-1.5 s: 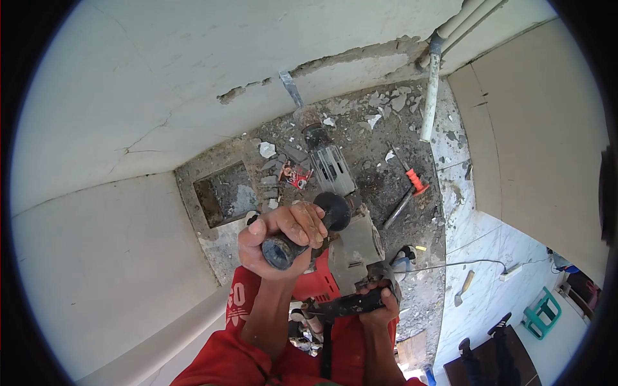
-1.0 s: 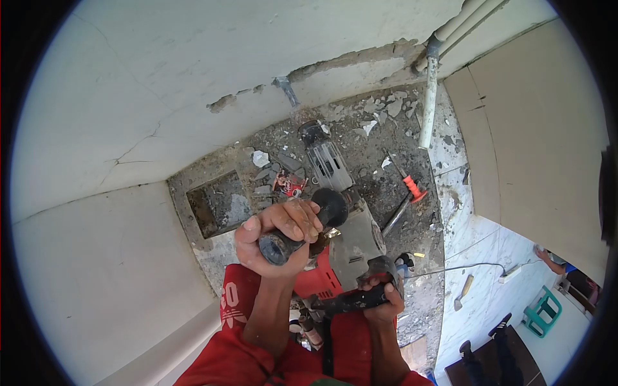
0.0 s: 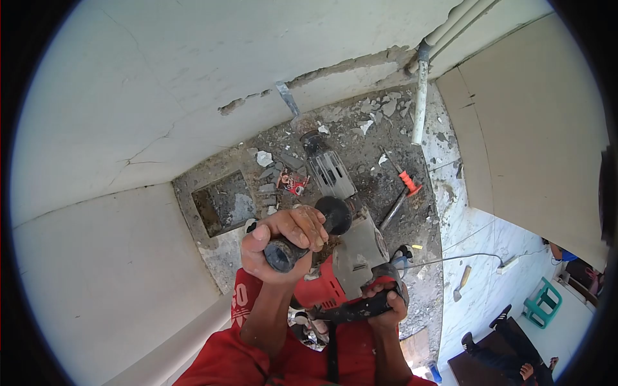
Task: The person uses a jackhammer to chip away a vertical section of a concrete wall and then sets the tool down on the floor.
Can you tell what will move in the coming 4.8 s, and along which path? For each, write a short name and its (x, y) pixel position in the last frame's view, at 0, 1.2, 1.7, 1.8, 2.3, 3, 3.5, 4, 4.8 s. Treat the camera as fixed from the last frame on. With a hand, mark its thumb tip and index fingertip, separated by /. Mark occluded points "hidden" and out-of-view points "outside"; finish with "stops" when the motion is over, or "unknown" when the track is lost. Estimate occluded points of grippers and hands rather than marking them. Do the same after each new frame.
red and gray electric jackhammer: (354, 243) (365, 274) (328, 253) (323, 250) (316, 244) (332, 261) (380, 267) (360, 225) (345, 233)
left hand: (255, 232)/(303, 247) (218, 234)/(267, 249) (220, 249)/(269, 260) (223, 244)/(270, 257) (203, 226)/(238, 245) (143, 152)/(164, 150) (284, 259)/(332, 270) (277, 216)/(318, 226) (264, 216)/(296, 230)
right hand: (393, 296)/(389, 286) (412, 324)/(405, 310) (379, 303)/(373, 292) (372, 298)/(367, 287) (363, 300)/(360, 288) (442, 326)/(432, 297) (413, 309)/(405, 301) (400, 274)/(392, 267) (385, 276)/(381, 268)

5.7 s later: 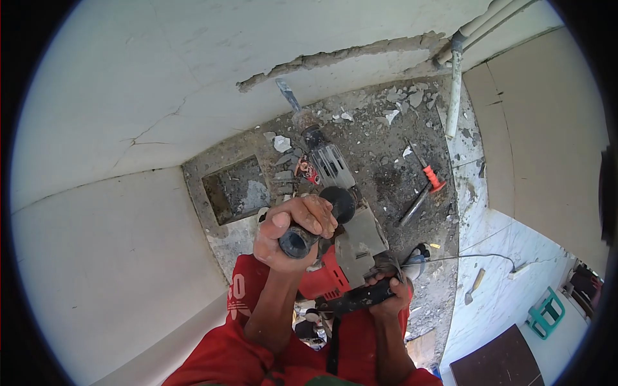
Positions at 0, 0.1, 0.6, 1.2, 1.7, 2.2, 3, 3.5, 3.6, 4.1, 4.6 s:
red and gray electric jackhammer: (357, 236) (359, 234) (361, 236) (344, 242) (346, 235) (340, 234) (425, 281) (316, 266) (311, 264) (344, 254) (324, 287)
left hand: (274, 220)/(315, 235) (275, 220)/(315, 234) (271, 222)/(309, 236) (252, 230)/(289, 241) (266, 224)/(304, 234) (259, 225)/(291, 233) (419, 268)/(430, 267) (266, 192)/(314, 230) (271, 199)/(312, 235) (271, 178)/(329, 223) (278, 226)/(325, 262)
right hand: (398, 284)/(387, 275) (400, 281)/(389, 272) (399, 280)/(393, 271) (391, 285)/(380, 276) (389, 279)/(376, 274) (380, 276)/(372, 270) (439, 310)/(431, 305) (344, 306)/(335, 303) (338, 306)/(330, 303) (370, 292)/(360, 287) (357, 320)/(349, 318)

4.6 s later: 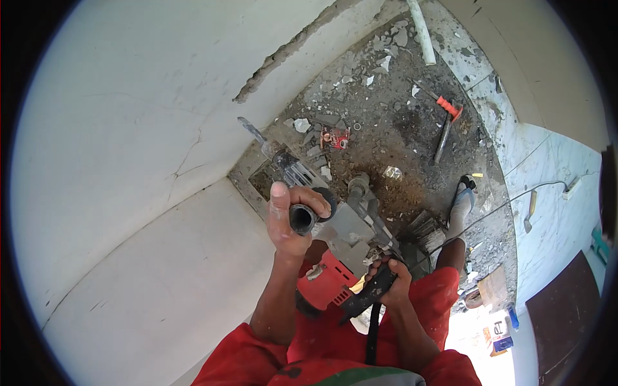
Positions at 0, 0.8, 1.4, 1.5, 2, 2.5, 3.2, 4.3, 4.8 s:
red and gray electric jackhammer: (340, 234) (316, 222) (314, 201) (331, 188) (323, 194) (370, 128) (420, 152) (385, 97) (393, 208)
left hand: (267, 193)/(319, 211) (296, 165)/(315, 197) (247, 124)/(292, 154) (263, 97)/(305, 131) (220, 135)/(283, 158) (369, 51)/(352, 59) (410, 105)/(397, 106) (327, 51)/(323, 61) (386, 180)/(375, 183)
right hand: (392, 263)/(385, 262) (348, 248)/(341, 250) (370, 233)/(360, 235) (388, 220)/(378, 222) (378, 243)/(367, 240) (440, 131)/(427, 143) (481, 172)/(470, 180) (445, 100)/(436, 111) (453, 227)/(443, 228)

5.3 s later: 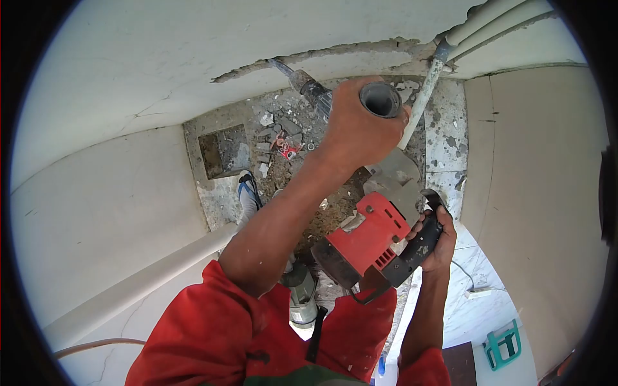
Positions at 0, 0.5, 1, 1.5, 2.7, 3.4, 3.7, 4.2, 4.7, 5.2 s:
red and gray electric jackhammer: (388, 183) (416, 127) (306, 247) (348, 193) (319, 273) (391, 209) (343, 185) (295, 140) (302, 206) (296, 189)
left hand: (404, 109)/(390, 116) (385, 44)/(376, 50) (301, 222)/(290, 216) (345, 134)/(337, 130) (334, 262)/(321, 258) (452, 184)/(442, 167) (385, 185)/(383, 164) (310, 147)/(312, 130) (343, 218)/(345, 211) (344, 192)/(346, 187)
right hand: (443, 207)/(431, 212) (481, 134)/(469, 148) (347, 282)/(340, 277) (411, 220)/(395, 224) (352, 306)/(341, 302) (371, 262)/(364, 259) (314, 230)/(311, 225) (265, 170)/(266, 165) (280, 239)/(283, 229) (280, 220)/(275, 215)

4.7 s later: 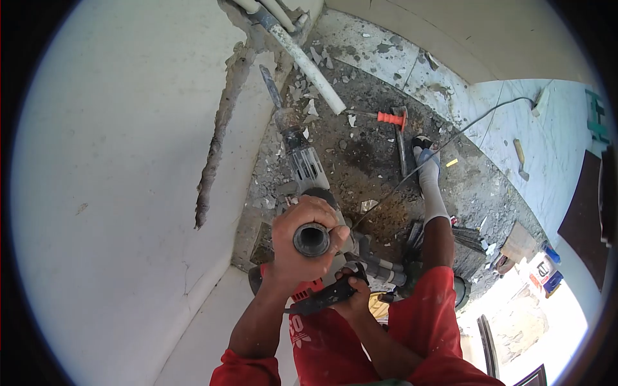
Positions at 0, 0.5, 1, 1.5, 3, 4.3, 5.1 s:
red and gray electric jackhammer: (323, 246) (309, 238) (265, 217) (321, 265) (319, 272) (322, 228) (345, 239)
left hand: (343, 229)/(332, 224) (328, 204)/(320, 202) (263, 220)/(255, 215) (332, 262)/(327, 260) (316, 264)/(304, 259) (339, 174)/(327, 182) (365, 219)/(356, 221)
right hand: (350, 278)/(344, 270) (337, 264)/(331, 265) (286, 255)/(282, 248) (343, 297)/(335, 288) (345, 297)/(340, 288) (361, 247)/(350, 248) (377, 277)/(368, 275)

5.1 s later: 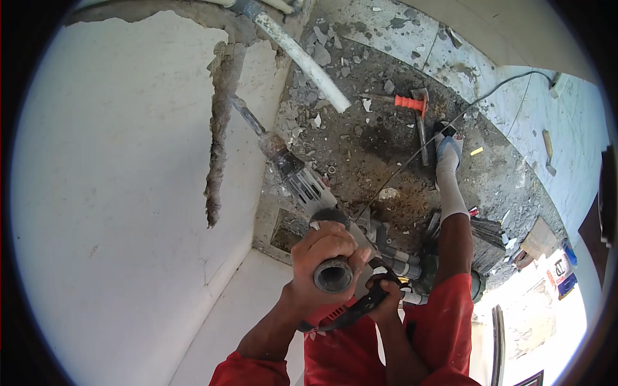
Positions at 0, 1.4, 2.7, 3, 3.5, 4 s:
red and gray electric jackhammer: (348, 253) (346, 275) (335, 262) (368, 287) (497, 207) (540, 115)
left hand: (361, 250)/(349, 255) (336, 265)/(328, 269) (278, 239)/(270, 249) (328, 291)/(313, 291) (409, 203)/(403, 207) (550, 100)/(541, 92)
right hand: (384, 283)/(375, 280) (380, 292)/(373, 292) (426, 275)/(414, 268) (453, 300)/(441, 289) (560, 204)/(552, 201) (561, 136)/(561, 140)

